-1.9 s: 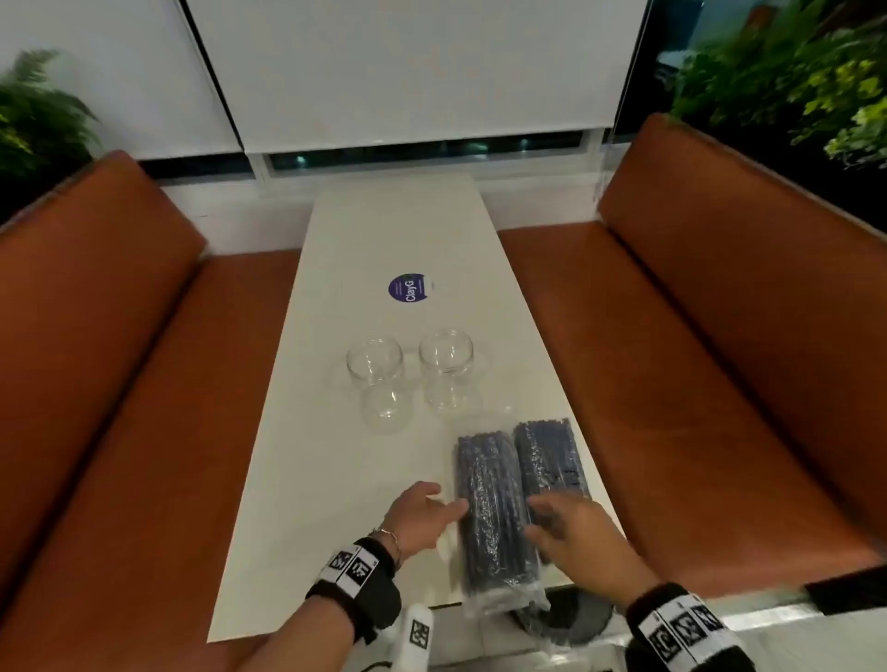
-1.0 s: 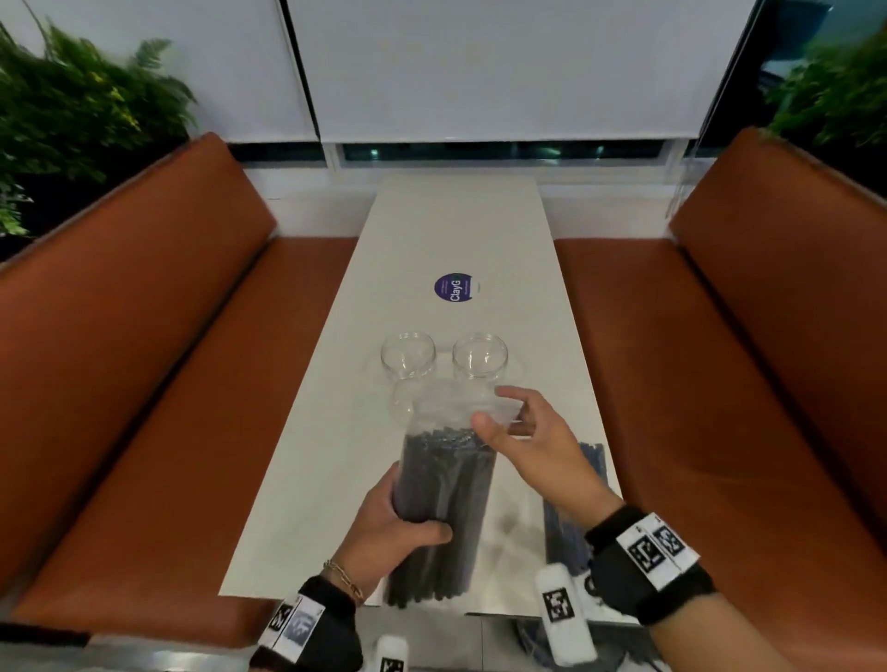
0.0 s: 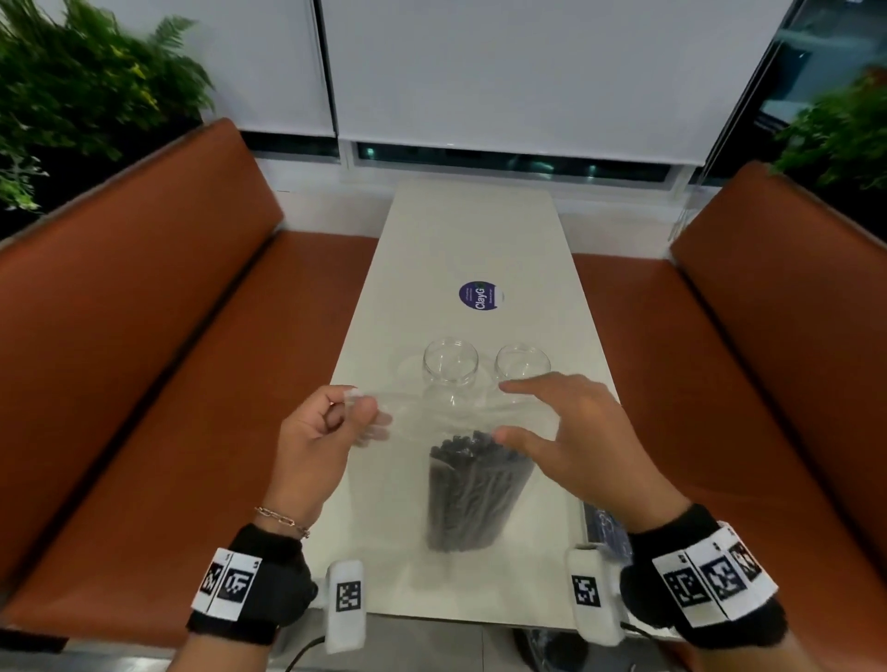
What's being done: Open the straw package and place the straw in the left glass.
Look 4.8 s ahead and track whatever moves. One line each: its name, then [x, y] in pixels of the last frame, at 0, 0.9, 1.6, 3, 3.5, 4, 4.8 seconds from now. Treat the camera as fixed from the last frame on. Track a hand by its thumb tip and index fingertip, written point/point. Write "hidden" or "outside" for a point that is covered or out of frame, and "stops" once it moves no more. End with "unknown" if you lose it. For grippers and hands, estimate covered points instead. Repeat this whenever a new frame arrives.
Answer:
bundle of thick black straws: [474, 490] [481, 486] [496, 474] [495, 463] [486, 462] stops
wide clear plastic wrapper: [441, 464] [449, 461] [477, 466] [464, 476] [453, 478] stops
left hand: [367, 401]/[369, 402] [378, 402]/[384, 408] [480, 530]/[481, 446] [518, 514]/[492, 473] [491, 492]/[488, 511] [514, 502]/[484, 485] [520, 498]/[480, 467]
right hand: [494, 432]/[498, 388] [530, 406]/[533, 403] [498, 537]/[503, 459] [493, 443]/[497, 441] [508, 484]/[479, 453] [524, 461]/[511, 444] [519, 443]/[507, 420]

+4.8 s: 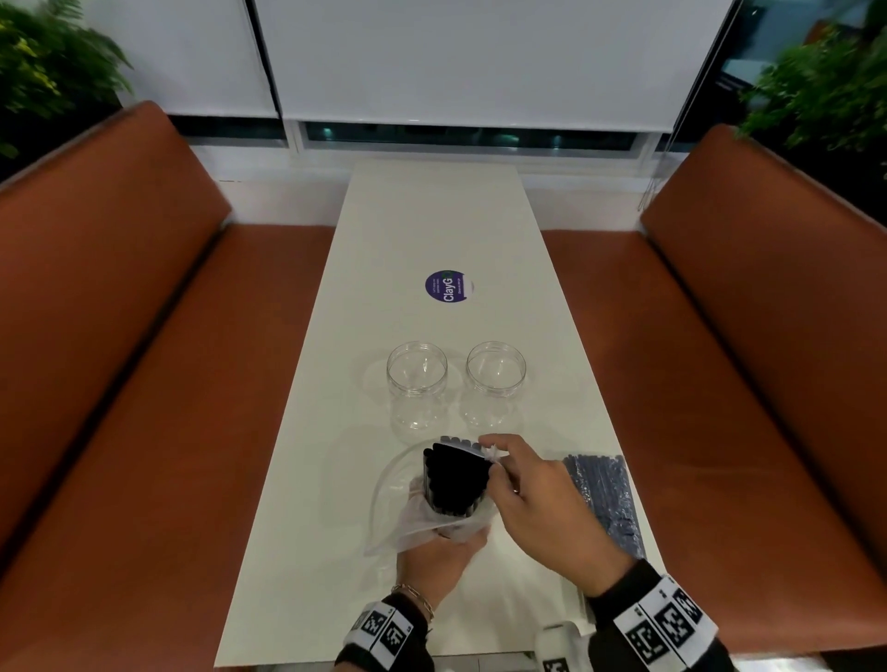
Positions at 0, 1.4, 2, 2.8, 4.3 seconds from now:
bundle of thick black straws: [456, 481] [463, 480] [468, 483] [459, 473] [364, 431]
wide clear plastic wrapper: [424, 507] [427, 511] [430, 514] [435, 511] [335, 407]
clear glass jar: [419, 388] [419, 388] [419, 388] [419, 388] [422, 435]
left hand: [501, 519]/[457, 484] [485, 532]/[461, 538] [492, 540]/[450, 492] [489, 526]/[459, 499] [303, 464]/[321, 423]
right hand: [494, 466]/[480, 440] [512, 478]/[505, 459] [516, 485]/[499, 445] [454, 552]/[459, 475] [397, 490]/[426, 371]

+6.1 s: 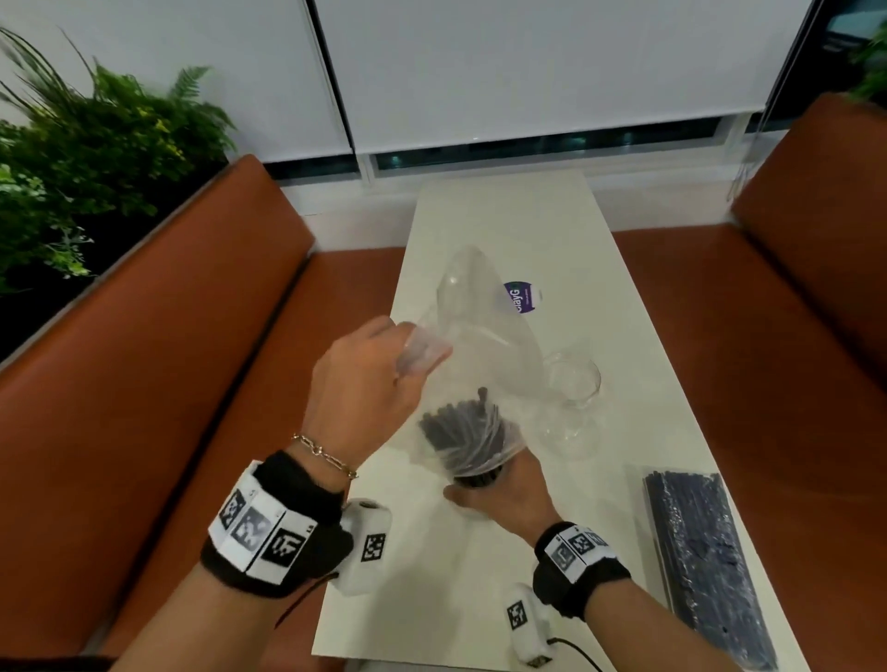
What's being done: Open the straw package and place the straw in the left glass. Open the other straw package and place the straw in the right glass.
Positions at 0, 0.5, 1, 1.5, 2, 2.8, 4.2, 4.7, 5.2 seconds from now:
bundle of thick black straws: [468, 439] [477, 405] [470, 389] stops
wide clear plastic wrapper: [478, 353] [439, 475] [410, 565] [426, 544] stops
bundle of thin black straws: [708, 565] [708, 565] [708, 565] [708, 565] [703, 564] [701, 547] [648, 521] [688, 522] [661, 528]
narrow clear wrapper with recycling marks: [708, 565] [708, 565] [708, 565] [708, 565] [703, 564] [695, 525] [650, 521] [688, 533] [670, 564]
clear glass jar: [481, 471] [482, 447] [477, 427] stops
right hand: [446, 495]/[476, 439] [441, 460]/[485, 400] [434, 404]/[455, 331] [459, 407]/[477, 345] [643, 538]/[740, 498] [660, 579]/[669, 491] [591, 567]/[599, 530] unknown

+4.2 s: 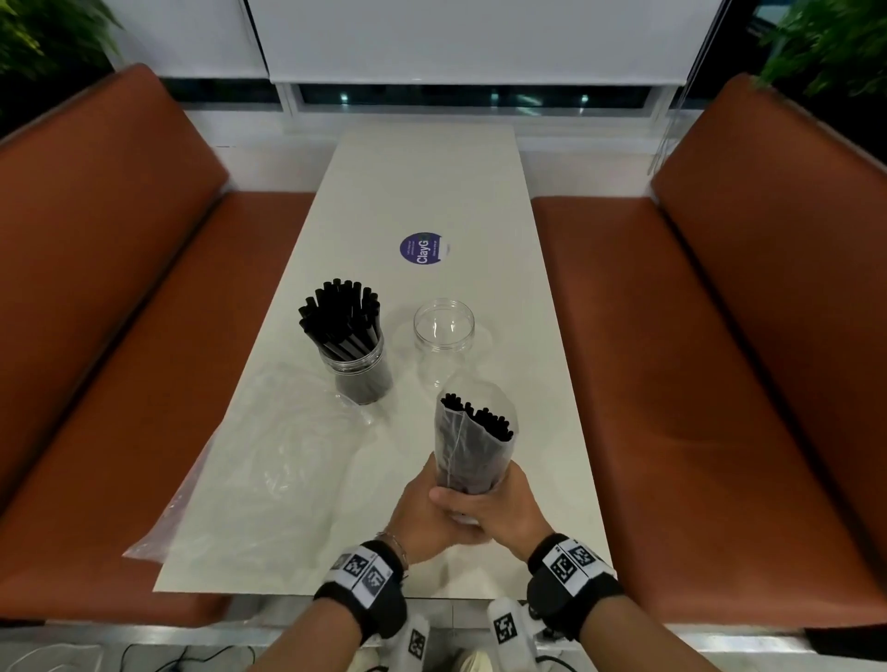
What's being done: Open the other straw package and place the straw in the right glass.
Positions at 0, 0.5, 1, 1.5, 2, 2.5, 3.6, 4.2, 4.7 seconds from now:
bundle of thin black straws: [471, 450] [484, 448] [483, 461] [443, 434] [415, 382] [467, 389] [462, 364] [470, 361] [485, 388]
narrow clear wrapper with recycling marks: [473, 450] [482, 458] [485, 493] [429, 467] [395, 400] [463, 388] [471, 351] [494, 313] [514, 251]
clear glass jar: [445, 344] [445, 344] [445, 344] [445, 344] [466, 372] [503, 403] [475, 403] [477, 413] [476, 423]
left hand: [491, 529]/[469, 474] [526, 488]/[479, 414] [501, 508]/[477, 467] [452, 495]/[438, 457] [405, 454]/[383, 413] [408, 402]/[409, 389] [463, 359]/[495, 241] [509, 243]/[497, 233] [537, 133]/[501, 150]

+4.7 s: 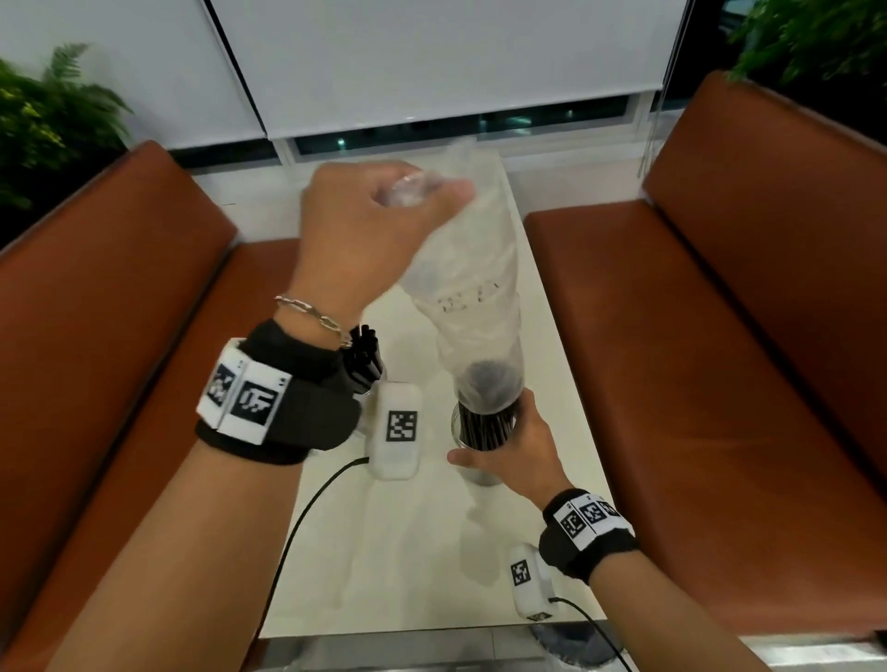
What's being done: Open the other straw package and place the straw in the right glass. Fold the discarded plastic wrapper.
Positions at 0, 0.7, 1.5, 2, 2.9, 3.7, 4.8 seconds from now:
wide clear plastic wrapper: [319, 533] [319, 533] [319, 533] [319, 533] [319, 533] [319, 533] [273, 548]
bundle of thin black straws: [486, 410] [450, 350] stops
narrow clear wrapper with recycling marks: [468, 288] [297, 436] [295, 499] [345, 507] [439, 509] [447, 530] [447, 530]
clear glass jar: [484, 445] [453, 387] stops
left hand: [481, 179]/[457, 194] [147, 456]/[212, 482] [213, 478]/[241, 500] [250, 477]/[269, 483] [354, 480]/[360, 482] [245, 539]/[222, 634] [174, 647]/[193, 646]
right hand: [451, 457]/[499, 394] [458, 410]/[500, 382] [433, 437]/[430, 472] [467, 468]/[493, 469] [553, 514]/[586, 542] [514, 480]/[546, 465] [350, 529]/[368, 531]

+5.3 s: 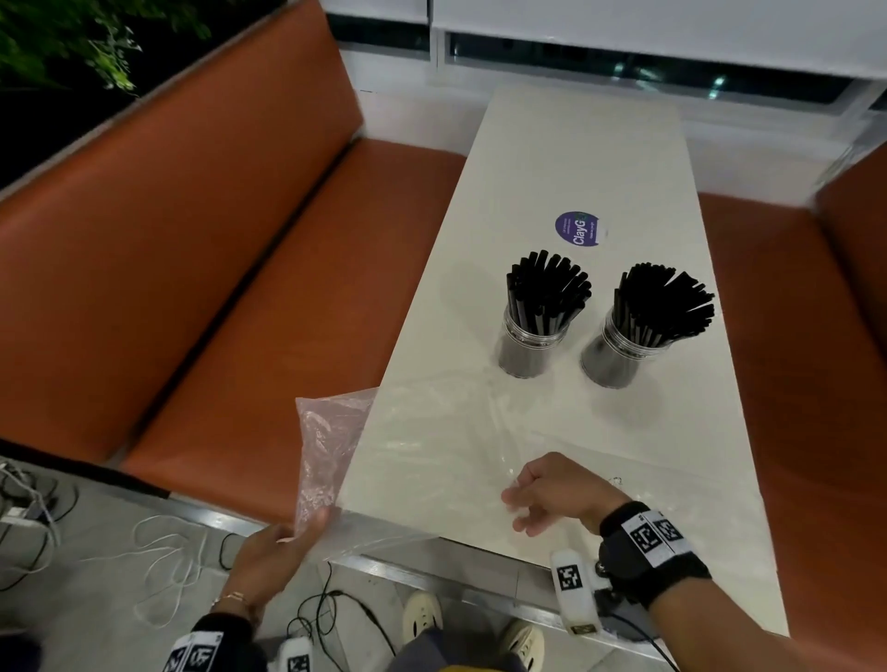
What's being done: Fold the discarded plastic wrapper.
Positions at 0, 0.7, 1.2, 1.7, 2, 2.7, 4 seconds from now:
wide clear plastic wrapper: [405, 457] [397, 446] [405, 454] [479, 504] [534, 530] [682, 509] [643, 491]
left hand: [325, 502]/[311, 549] [291, 369]/[320, 402] [269, 348]/[287, 401] [389, 488]/[393, 464] [407, 482]/[404, 498] [589, 474]/[571, 416] [589, 490]/[569, 442]
right hand: [504, 499]/[518, 498] [456, 448]/[490, 409] [496, 443]/[526, 452] [568, 480]/[562, 483] [645, 526]/[633, 517] [815, 483]/[762, 504] [668, 516]/[681, 462]

